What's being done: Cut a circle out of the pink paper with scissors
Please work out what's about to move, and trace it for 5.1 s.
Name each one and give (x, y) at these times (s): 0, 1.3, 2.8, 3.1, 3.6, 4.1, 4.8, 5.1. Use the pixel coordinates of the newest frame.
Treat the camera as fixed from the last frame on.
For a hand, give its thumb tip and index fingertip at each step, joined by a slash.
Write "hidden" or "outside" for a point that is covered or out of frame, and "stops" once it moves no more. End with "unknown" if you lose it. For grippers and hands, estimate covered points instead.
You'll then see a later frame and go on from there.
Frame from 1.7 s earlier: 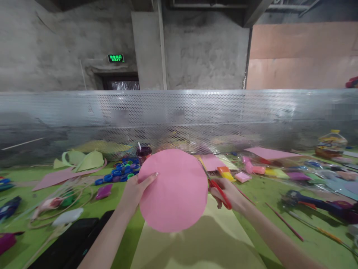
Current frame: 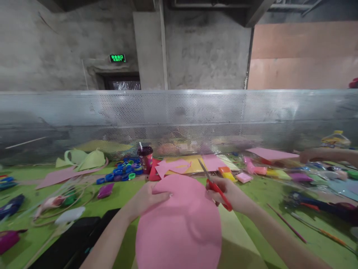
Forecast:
pink paper circle: (179, 224) (175, 185) (174, 186) (174, 186) (174, 186) (174, 186) (174, 189) (174, 191)
left hand: (172, 195)/(176, 194) (157, 171)/(157, 170) stops

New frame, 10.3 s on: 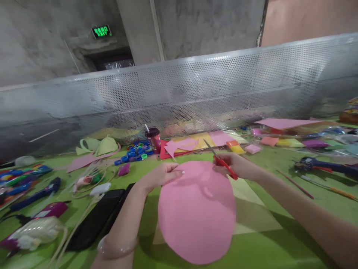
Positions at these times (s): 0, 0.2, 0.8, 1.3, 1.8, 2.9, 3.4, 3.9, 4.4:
pink paper circle: (197, 209) (199, 196) (197, 161) (199, 167) (195, 197) (190, 169) (184, 162) stops
red-handled scissors: (219, 160) (221, 154) (231, 143) (232, 142) (225, 147) (225, 149) (222, 155) stops
right hand: (213, 169)/(218, 169) (216, 163)/(218, 160) (220, 149)/(223, 149) (221, 145)/(225, 149) (216, 152)/(217, 154) (215, 154)/(220, 157) (221, 162)/(224, 163) stops

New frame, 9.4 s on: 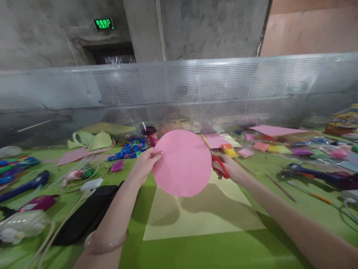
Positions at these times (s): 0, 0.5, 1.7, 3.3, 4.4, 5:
pink paper circle: (182, 163) (181, 164) (181, 165) (172, 187) (179, 164) hidden
red-handled scissors: (215, 159) (215, 159) (216, 160) hidden (215, 148) (202, 172)
left hand: (165, 151)/(165, 150) (164, 152)/(164, 150) (164, 152)/(165, 151) (162, 162)/(161, 163) (165, 150)/(165, 150) unknown

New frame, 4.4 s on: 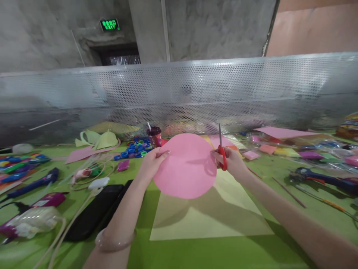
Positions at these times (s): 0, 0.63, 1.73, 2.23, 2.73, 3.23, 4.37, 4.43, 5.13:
pink paper circle: (185, 166) hidden (186, 154) (187, 154) (185, 153) (185, 152) (185, 152) (184, 152) (173, 148)
red-handled scissors: (222, 150) (208, 174) (214, 172) (215, 171) (214, 170) (214, 171) (214, 172) (214, 171) (215, 166)
right hand: (211, 152)/(215, 156) (200, 178)/(207, 184) (205, 175)/(212, 180) (206, 174)/(213, 180) (206, 175)/(213, 181) (208, 179)/(215, 181) (207, 174)/(213, 181) (207, 174)/(212, 182) (209, 171)/(214, 176)

